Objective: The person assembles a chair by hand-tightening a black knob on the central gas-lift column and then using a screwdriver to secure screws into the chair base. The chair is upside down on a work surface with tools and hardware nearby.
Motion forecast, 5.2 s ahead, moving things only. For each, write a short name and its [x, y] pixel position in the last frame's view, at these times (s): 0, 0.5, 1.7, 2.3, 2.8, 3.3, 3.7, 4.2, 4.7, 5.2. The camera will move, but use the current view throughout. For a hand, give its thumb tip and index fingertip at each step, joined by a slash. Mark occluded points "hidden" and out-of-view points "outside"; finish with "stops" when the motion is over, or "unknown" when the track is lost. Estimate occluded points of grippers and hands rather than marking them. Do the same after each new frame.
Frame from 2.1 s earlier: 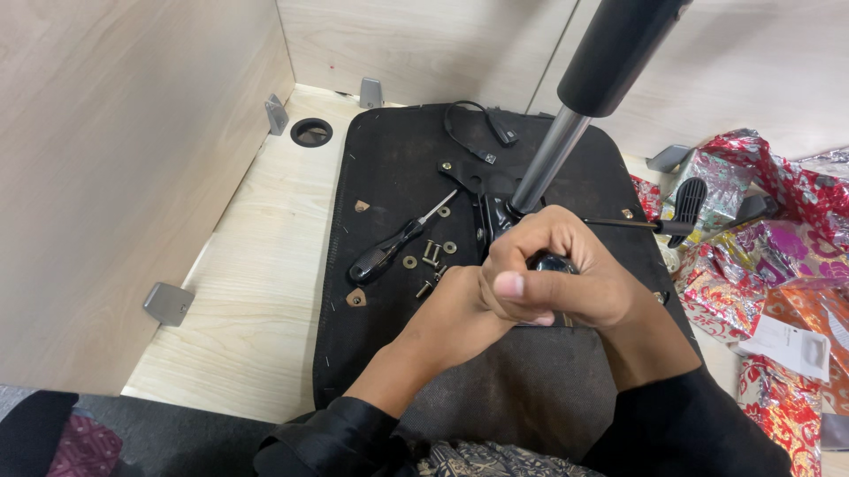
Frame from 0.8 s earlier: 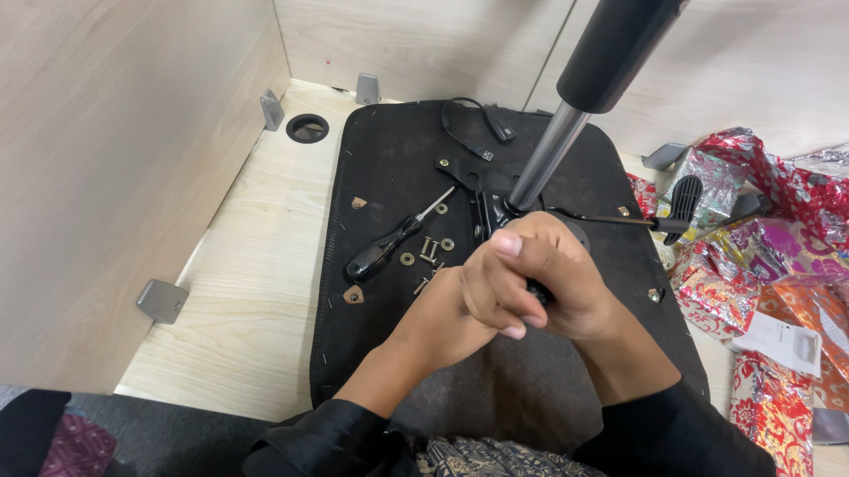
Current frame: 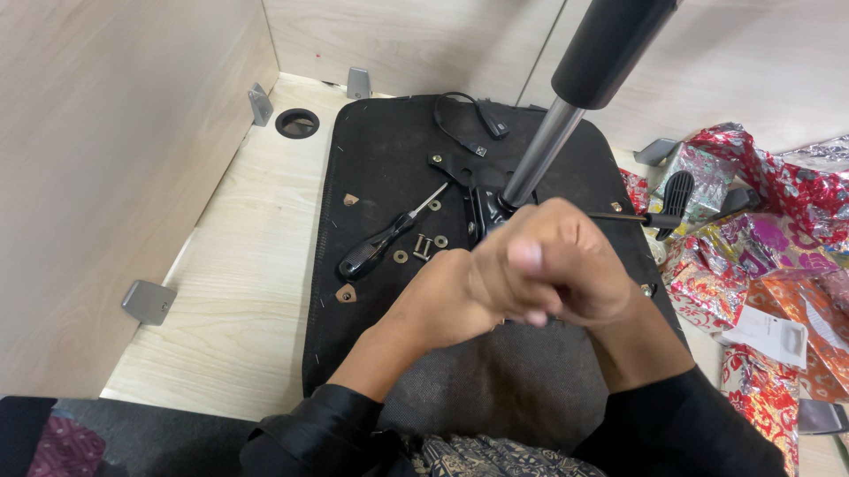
large black-handled screwdriver: [511, 281] [478, 258] [515, 265] [511, 264] [516, 257] [543, 284] [496, 260] [514, 272] [523, 288] [488, 256]
left hand: [520, 307]/[512, 306] [497, 268]/[484, 295] [520, 288]/[511, 297] [523, 285]/[502, 294] [532, 270]/[513, 285] [518, 315]/[511, 315] [517, 277]/[487, 300] [525, 292]/[521, 294] [534, 311]/[516, 322] [512, 270]/[494, 305]
right hand: [521, 245]/[564, 303] [502, 217]/[471, 210] [492, 214]/[513, 259] [532, 204]/[516, 234] [543, 182]/[543, 224] [550, 320]/[573, 307] [527, 216]/[517, 200] [528, 208]/[531, 266] [537, 249]/[568, 293] [562, 184]/[484, 204]

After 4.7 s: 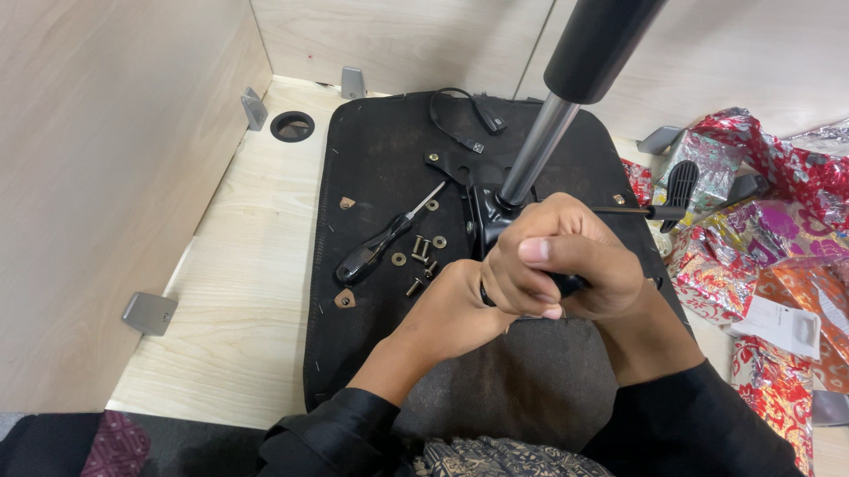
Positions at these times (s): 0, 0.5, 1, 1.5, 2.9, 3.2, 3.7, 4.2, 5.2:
large black-handled screwdriver: [520, 289] [482, 257] [491, 284] [501, 238] [499, 257] [517, 263] [498, 262] [514, 264] [503, 261]
left hand: [534, 310]/[516, 322] [510, 268]/[493, 305] [515, 310]/[513, 294] [523, 252]/[510, 245] [525, 262]/[509, 289] [535, 281]/[524, 291] [518, 270]/[518, 257] [520, 288]/[511, 295] [520, 279]/[509, 293]
right hand: [530, 250]/[564, 294] [551, 184]/[474, 206] [529, 194]/[574, 288] [554, 163]/[512, 189] [538, 166]/[522, 250] [545, 171]/[567, 270] [524, 187]/[493, 245] [518, 207]/[517, 274] [526, 164]/[516, 249]

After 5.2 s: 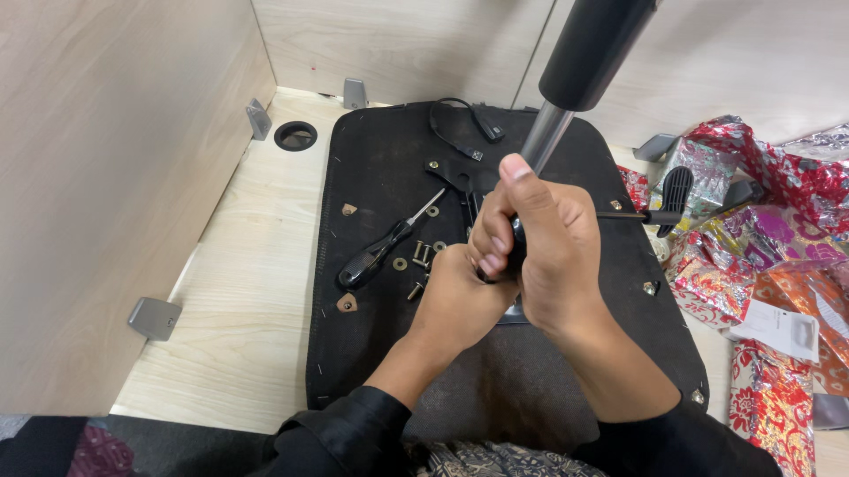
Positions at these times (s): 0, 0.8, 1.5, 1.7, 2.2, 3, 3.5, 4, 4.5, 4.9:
large black-handled screwdriver: [501, 261] [485, 244] [489, 259] [502, 255] [522, 265] [496, 246] [477, 256] [497, 249] [482, 249] [497, 240]
left hand: [518, 280]/[508, 294] [513, 251]/[500, 281] [512, 263]/[502, 284] [520, 275]/[522, 280] [537, 305]/[528, 299] [510, 268]/[503, 269] [502, 266]/[497, 270] [509, 269]/[498, 283] [509, 259]/[508, 255] [509, 262]/[503, 282]
right hand: [522, 166]/[513, 249] [537, 126]/[479, 199] [475, 185]/[500, 244] [489, 221]/[529, 262] [532, 300]/[570, 303] [492, 157]/[497, 250] [486, 172]/[454, 216] [473, 203]/[492, 242] [471, 217]/[463, 223] [462, 202]/[480, 225]

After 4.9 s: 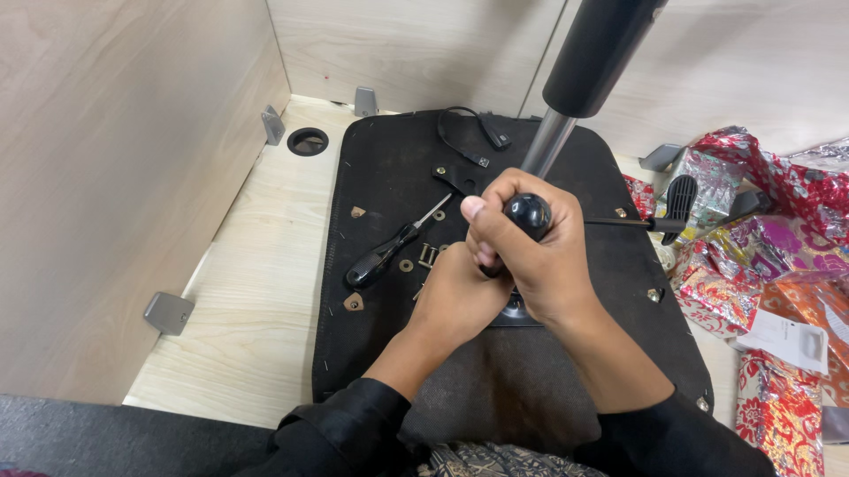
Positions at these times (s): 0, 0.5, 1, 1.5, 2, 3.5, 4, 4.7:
large black-handled screwdriver: [504, 245] [532, 255] [506, 233] [513, 236] [480, 226] [493, 240] [483, 240] [494, 250]
left hand: [516, 267]/[510, 287] [532, 295]/[518, 313] [514, 265]/[501, 281] [519, 265]/[504, 285] [502, 251]/[493, 279] [498, 247]/[493, 197] [514, 275]/[476, 163] [519, 274]/[502, 230]
right hand: [470, 207]/[488, 229] [548, 301]/[554, 271] [453, 204]/[489, 198] [486, 269]/[515, 255] [448, 210]/[467, 183] [506, 213]/[496, 171] [475, 245]/[491, 197] [458, 261]/[467, 199]

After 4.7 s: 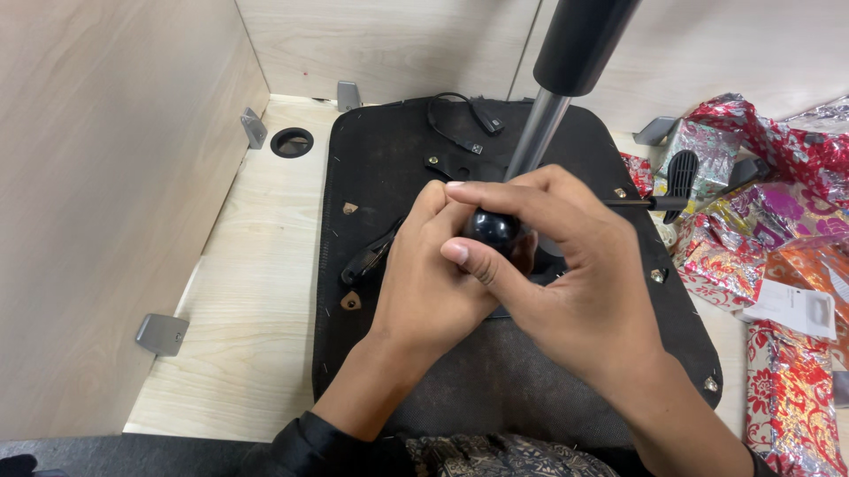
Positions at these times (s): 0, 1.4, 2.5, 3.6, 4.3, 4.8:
large black-handled screwdriver: [488, 238] [501, 232] [517, 277] [486, 222] [480, 225] [483, 230]
left hand: [516, 261]/[496, 216] [520, 272]/[505, 227] [536, 306]/[540, 232] [491, 252]/[501, 214] [499, 250]/[484, 219] [504, 257]/[483, 225]
right hand: [452, 253]/[456, 188] [496, 234]/[518, 190] [487, 235]/[477, 196] [505, 206]/[517, 154] [518, 275]/[511, 264] [458, 311]/[465, 301]

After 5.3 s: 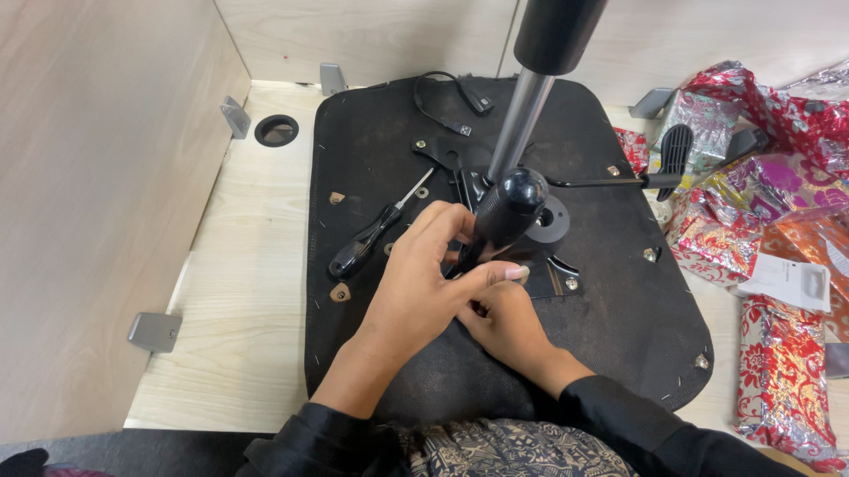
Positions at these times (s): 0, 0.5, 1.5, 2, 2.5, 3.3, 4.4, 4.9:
large black-handled screwdriver: [488, 236] [374, 203] [371, 241] [493, 289] [657, 309] [620, 307] [619, 284] [621, 274]
metal screw: [453, 292] [454, 290] [429, 262] stops
left hand: [521, 271]/[482, 242] [414, 203]/[411, 201] [395, 241]/[401, 259] [500, 326]/[492, 307] [465, 299]/[447, 244] [480, 300]/[446, 256] [475, 314]/[458, 259] [485, 309]/[472, 255]
right hand: [454, 307]/[458, 305] [452, 291]/[446, 281] [440, 265]/[427, 245] [455, 271]/[446, 252] [661, 260]/[658, 269] [623, 261]/[643, 256] [611, 240]/[634, 232] [613, 226]/[635, 217]

